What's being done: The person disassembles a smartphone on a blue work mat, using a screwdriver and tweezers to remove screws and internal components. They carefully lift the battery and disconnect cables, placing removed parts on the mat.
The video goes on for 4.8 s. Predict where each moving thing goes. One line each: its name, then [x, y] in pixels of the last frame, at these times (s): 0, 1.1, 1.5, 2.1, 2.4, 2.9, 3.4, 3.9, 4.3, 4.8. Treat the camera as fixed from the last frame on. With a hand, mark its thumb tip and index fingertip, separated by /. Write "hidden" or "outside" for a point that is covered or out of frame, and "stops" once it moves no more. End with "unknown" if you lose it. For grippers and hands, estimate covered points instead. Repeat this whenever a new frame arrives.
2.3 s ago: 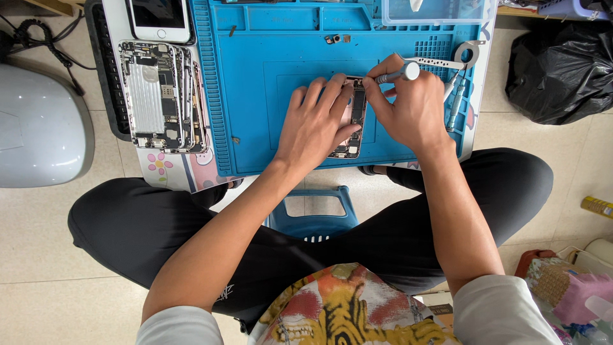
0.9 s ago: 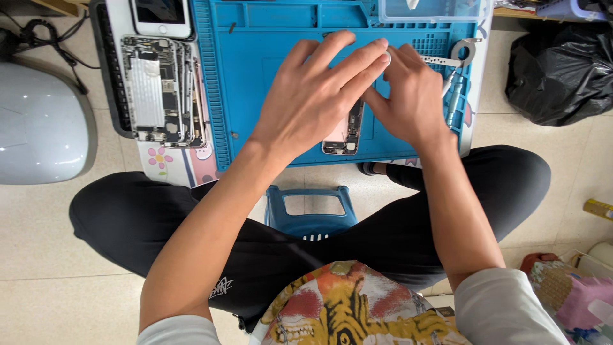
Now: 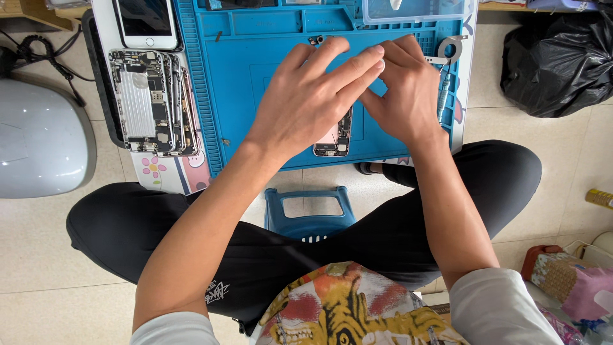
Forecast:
silver screwdriver with round cap: hidden hidden hidden [390, 55] [408, 53] [399, 64] [396, 65] [399, 58] [398, 50] [385, 50]
left hand: [347, 74]/[377, 61] [346, 73]/[377, 62] [339, 77]/[378, 63] [332, 107]/[327, 83] [330, 99]/[326, 86] [329, 77]/[324, 79] [331, 77]/[327, 85] [331, 81]/[326, 88] [317, 93]/[312, 95] [341, 97]/[334, 68]
right hand: [353, 70]/[367, 69] [362, 65]/[372, 74] [361, 74]/[369, 76] [369, 60]/[370, 59] [404, 47]/[399, 50] [394, 57]/[390, 61] [396, 59]/[390, 58] [398, 52]/[389, 52] [378, 47]/[383, 46] [365, 50]/[372, 47]

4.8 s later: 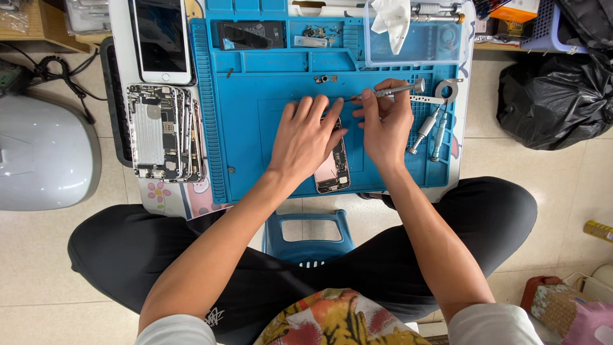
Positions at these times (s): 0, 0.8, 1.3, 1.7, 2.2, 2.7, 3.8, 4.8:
silver screwdriver with round cap: [387, 92] [402, 83] [465, 75] [486, 67] [484, 28] [443, 35] [435, 46] [435, 46]
curved metal tweezers: [418, 99] [418, 99] [418, 99] [418, 99] [418, 99] [418, 99] [418, 99] [363, 138]
left hand: [344, 131]/[338, 105] [343, 128]/[331, 100] [329, 141]/[317, 105] [329, 135]/[317, 107] [306, 109]/[307, 110] [310, 108]/[311, 114] [264, 104]/[251, 115] [299, 115]/[287, 112]
right hand: [368, 91]/[374, 88] [384, 81]/[385, 82] [448, 61]/[438, 59] [475, 56]/[473, 59] [508, 18]/[495, 22] [459, 33]/[460, 30] [431, 80]/[429, 77] [357, 125]/[355, 123]

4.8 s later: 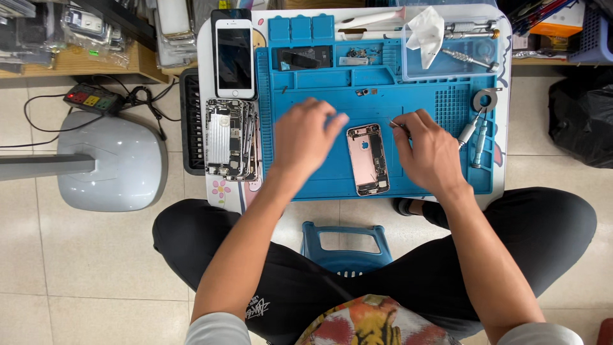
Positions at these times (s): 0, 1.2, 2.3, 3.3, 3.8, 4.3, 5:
pink opened phone housing: [368, 160] [392, 147] [379, 147] [379, 149] [381, 149] [379, 150] [378, 154]
curved metal tweezers: [402, 129] [420, 123] [406, 129] [404, 138] [407, 139] [405, 140] [403, 149]
left hand: [344, 119]/[333, 118] [368, 122]/[371, 115] [379, 127]/[383, 110] [381, 133]/[386, 117] [384, 132]/[389, 116] [385, 133]/[393, 112] [378, 135]/[392, 115]
right hand: [396, 129]/[394, 127] [400, 122]/[400, 116] [401, 126]/[396, 134] [395, 134]/[394, 141] [399, 137]/[395, 142] [394, 137]/[389, 142] [393, 139]/[391, 148]

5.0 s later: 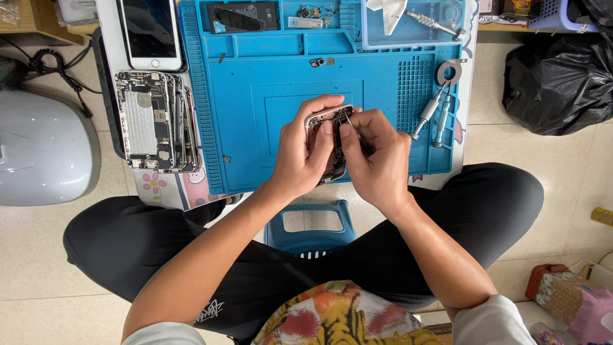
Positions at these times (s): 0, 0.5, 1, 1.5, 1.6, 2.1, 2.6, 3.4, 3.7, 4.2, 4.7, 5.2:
pink opened phone housing: [331, 143] [329, 146] [329, 145] [324, 147] [326, 150] [323, 153] [322, 151] [317, 151] [316, 151] [305, 135] [320, 133] [327, 139]
curved metal tweezers: [359, 136] [359, 139] [359, 139] [392, 118] [394, 121] [392, 131] [384, 133] [371, 138] [370, 135] [383, 124] [386, 110] [392, 119]
left hand: [330, 121]/[345, 96] [330, 123]/[342, 103] [332, 118]/[343, 100] [334, 117]/[342, 96] [327, 116]/[337, 96] [333, 118]/[342, 101] [326, 114]/[337, 101] [321, 118]/[318, 111] [321, 118]/[321, 111] [316, 106]/[297, 90] [318, 107]/[304, 84] [311, 125]/[311, 111]
right hand: [348, 124]/[346, 135] [347, 126]/[347, 137] [348, 126]/[347, 136] [381, 109]/[380, 107] [374, 113]/[370, 113] [375, 122]/[375, 115] [364, 121]/[360, 117] [349, 125]/[348, 120] [350, 124]/[348, 121] [366, 114]/[363, 104] [383, 107]/[387, 97] [428, 107]/[443, 110]

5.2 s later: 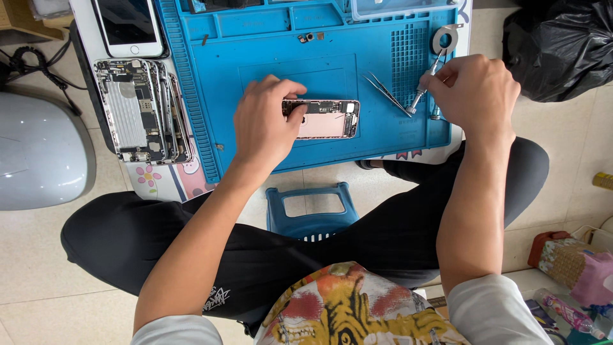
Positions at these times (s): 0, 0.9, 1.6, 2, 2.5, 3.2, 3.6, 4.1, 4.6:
light blue screwdriver: [439, 96] [486, 48] [345, 95] [346, 98] [342, 98] [334, 102] [336, 101] [332, 102] [325, 103]
left hand: [304, 106]/[303, 91] [292, 107]/[303, 113] [307, 110]/[311, 111] [305, 114]/[313, 114] [306, 109]/[309, 112] [308, 110]/[310, 114] [306, 109]/[308, 108] [306, 111]/[310, 114] [301, 111]/[309, 114]
right hand: [424, 79]/[439, 81] [488, 49]/[497, 38] [345, 91]/[350, 96] [346, 94]/[350, 99] [343, 98]/[349, 91] [334, 100]/[343, 97] [340, 96]/[348, 94] [336, 97]/[345, 96] [329, 97]/[340, 99]

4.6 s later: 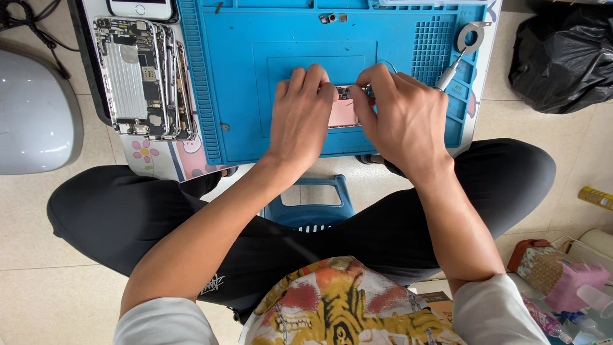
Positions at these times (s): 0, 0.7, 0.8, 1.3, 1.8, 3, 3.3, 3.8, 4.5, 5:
light blue screwdriver: [370, 88] [356, 94] [355, 95] [364, 89] [361, 93] [365, 92] [369, 90] [367, 91] [355, 92] [347, 93]
left hand: [319, 96]/[327, 100] [322, 94]/[323, 96] [320, 96]/[324, 97] [324, 95]/[327, 92] [322, 94]/[327, 92] [322, 94]/[325, 93] [322, 94]/[325, 93] [326, 94]/[328, 96] [325, 94]/[323, 96] [322, 91]/[330, 87]
right hand: [355, 84]/[366, 88] [356, 92]/[354, 88] [364, 94]/[354, 89] [356, 86]/[361, 81] [348, 97]/[360, 80] [362, 96]/[360, 83] [363, 90]/[363, 80] [361, 90]/[361, 81] [340, 94]/[375, 99] [361, 88]/[347, 86]

